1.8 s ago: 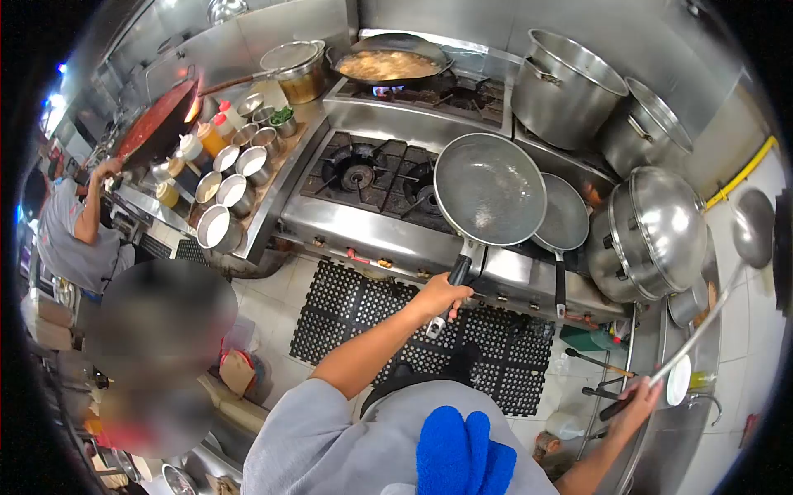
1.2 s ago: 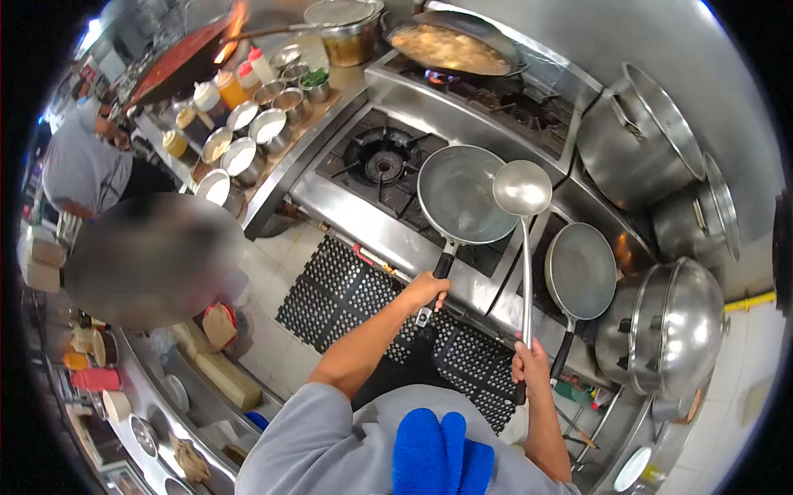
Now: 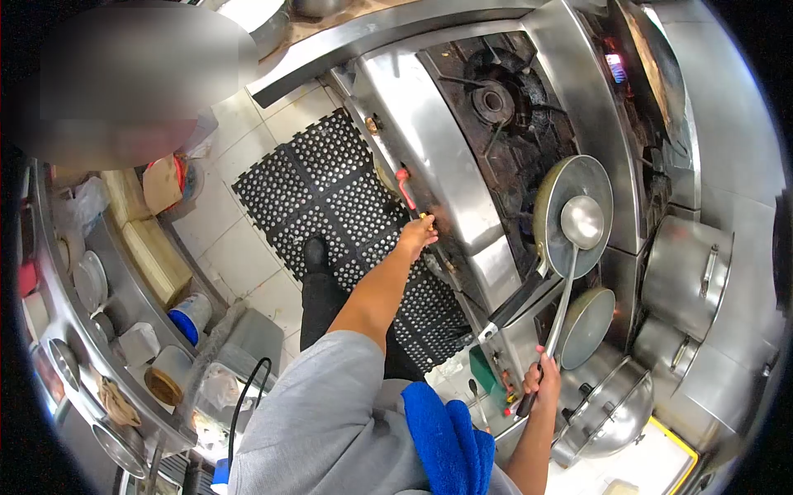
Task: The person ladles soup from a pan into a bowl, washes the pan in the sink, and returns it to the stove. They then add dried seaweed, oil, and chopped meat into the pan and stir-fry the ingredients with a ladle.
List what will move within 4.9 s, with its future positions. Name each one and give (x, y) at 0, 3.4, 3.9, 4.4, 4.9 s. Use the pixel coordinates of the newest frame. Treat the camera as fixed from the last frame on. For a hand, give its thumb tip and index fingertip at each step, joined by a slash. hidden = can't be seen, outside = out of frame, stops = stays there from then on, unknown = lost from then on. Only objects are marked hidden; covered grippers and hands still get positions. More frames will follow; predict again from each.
long steel ladle: (569, 282) hidden hidden hidden (582, 302)

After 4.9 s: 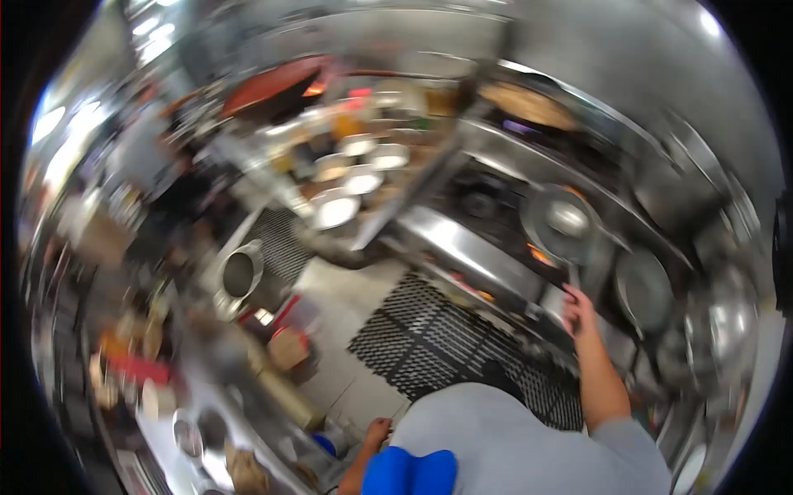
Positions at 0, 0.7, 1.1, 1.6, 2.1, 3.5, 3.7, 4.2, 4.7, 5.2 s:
translucent plastic container: hidden hidden hidden hidden hidden hidden hidden (299, 412) (253, 454) outside
yellow container lid: hidden hidden hidden hidden hidden hidden hidden (291, 406) (233, 444) outside
left hand: (392, 418)/(389, 422) (441, 381)/(438, 385) (422, 396)/(419, 400) (430, 406)/(425, 416) (368, 441)/(370, 444) outside outside (320, 469)/(315, 467) (274, 461)/(231, 465) (303, 490)/outside
right hand: (575, 290)/(566, 291) (601, 308)/(598, 303) (600, 292)/(589, 298) (599, 316)/(583, 327) (493, 359)/(496, 356) (311, 465)/(306, 462) (313, 470)/(308, 467) (291, 398)/(286, 390) (210, 436)/(211, 433) outside

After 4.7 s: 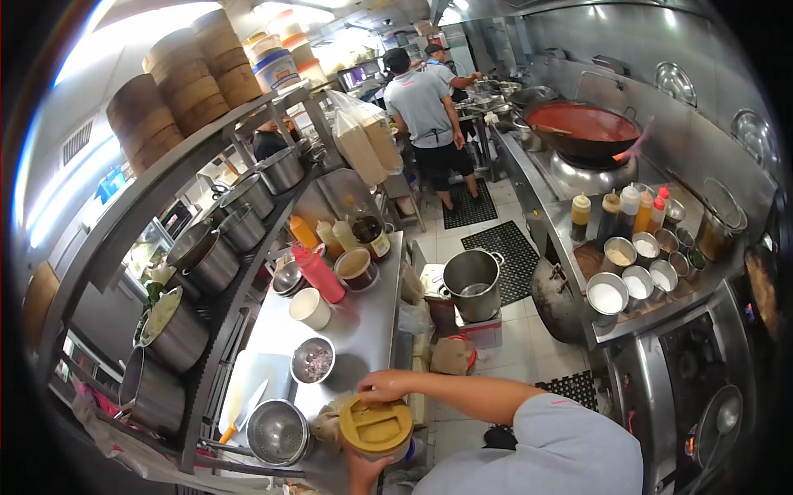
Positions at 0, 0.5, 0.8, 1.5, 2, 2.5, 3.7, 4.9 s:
translucent plastic container: (382, 439) (360, 487) (347, 493) (341, 487) (336, 480) (317, 482) (342, 474) (608, 457)
yellow container lid: (375, 422) (350, 480) (342, 485) (323, 472) (357, 443) (385, 483) outside outside
piece of dried seaweed: hidden hidden hidden hidden hidden (324, 481) (347, 472) hidden
left hand: (397, 459)/(349, 429) (384, 489)/(337, 485) (377, 491)/(330, 489) (377, 490)/(335, 488) (368, 494)/outside outside/(373, 490) outside outside
right hand: (363, 401)/(362, 396) (305, 473)/(314, 466) (301, 486)/(311, 477) (267, 464)/(288, 462) (318, 420)/(328, 424) (364, 459)/(375, 461) (356, 473)/(354, 469) (569, 455)/(567, 451)

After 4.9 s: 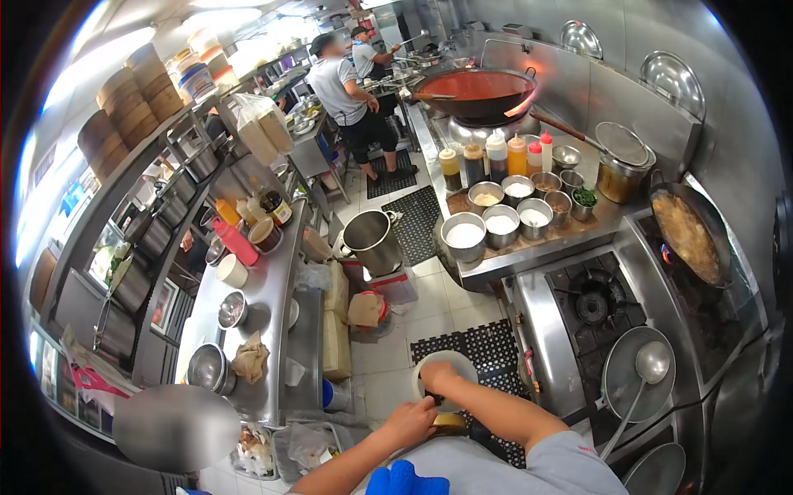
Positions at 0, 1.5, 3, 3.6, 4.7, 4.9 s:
translucent plastic container: (446, 379) (412, 411) (410, 420) (414, 409) (463, 402) (462, 401)
yellow container lid: (447, 422) (425, 442) (433, 447) (425, 445) (451, 441) (452, 441)
piece of dried seaweed: hidden (428, 399) (438, 399) (421, 410) (554, 391) (546, 390)
clump of dried seaweed: hidden (412, 413) (415, 416) hidden (469, 395) (469, 397)
left hand: (433, 426)/(427, 418) (414, 446)/(410, 437) (420, 450)/(417, 441) (412, 451)/(412, 439) (432, 444)/(437, 433) (432, 443)/(437, 432)
right hand: (429, 381)/(429, 377) (428, 406)/(433, 397) (439, 404)/(441, 399) (423, 413)/(427, 403) (552, 398)/(554, 397) (543, 399)/(543, 400)

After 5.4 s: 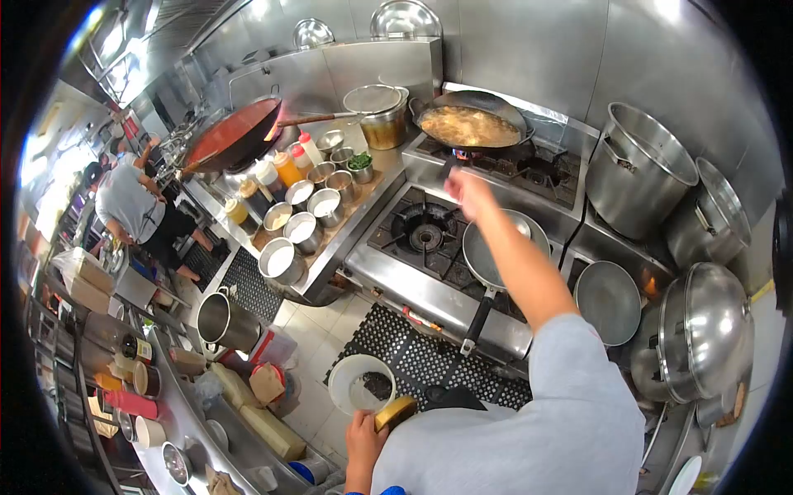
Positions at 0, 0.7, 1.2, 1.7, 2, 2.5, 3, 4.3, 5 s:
translucent plastic container: (362, 386) (367, 379) (350, 381) (355, 392) (357, 394) (354, 391) (339, 398) (341, 397) (360, 378)
clump of dried seaweed: (377, 385) (377, 375) (358, 372) (382, 384) (366, 386) (343, 369) (352, 384) (413, 368) hidden
right hand: (450, 177)/(449, 182) (394, 296)/(387, 290) (366, 376)/(364, 371) (376, 377)/(374, 373) (374, 380)/(373, 374) (358, 362)/(352, 356) (361, 376)/(353, 370) (407, 358)/(400, 364) (397, 389)/(395, 380)

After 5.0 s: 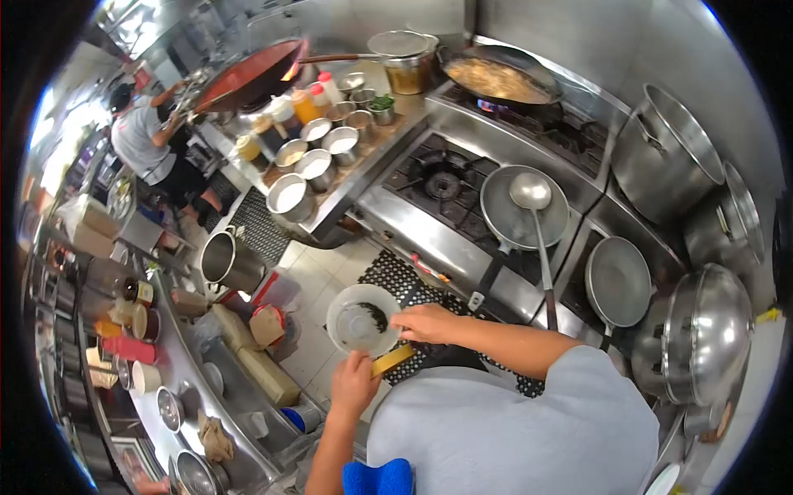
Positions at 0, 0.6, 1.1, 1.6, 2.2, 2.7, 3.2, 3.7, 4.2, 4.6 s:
translucent plastic container: (364, 321) (396, 265) (378, 293) (344, 338) (242, 444) (231, 471) stops
yellow container lid: (392, 359) (362, 378) (344, 386) (323, 427) outside outside outside (220, 476) (220, 477) outside
clump of dried seaweed: hidden hidden hidden hidden hidden hidden hidden hidden (234, 388) (230, 418)
left hand: (380, 376)/(373, 365) (348, 391)/(344, 381) (337, 402)/(329, 391) (325, 438)/(313, 431) outside outside outside (225, 492)/(225, 491) (221, 490)/(221, 490) outside
right hand: (401, 337)/(399, 327) (429, 293)/(436, 278) (403, 323)/(409, 307) (366, 357)/(366, 344) (256, 462)/(245, 451) (227, 464)/(211, 459) (263, 392)/(265, 392) (260, 393)/(263, 392) (223, 383)/(230, 388) (217, 426)/(214, 423)

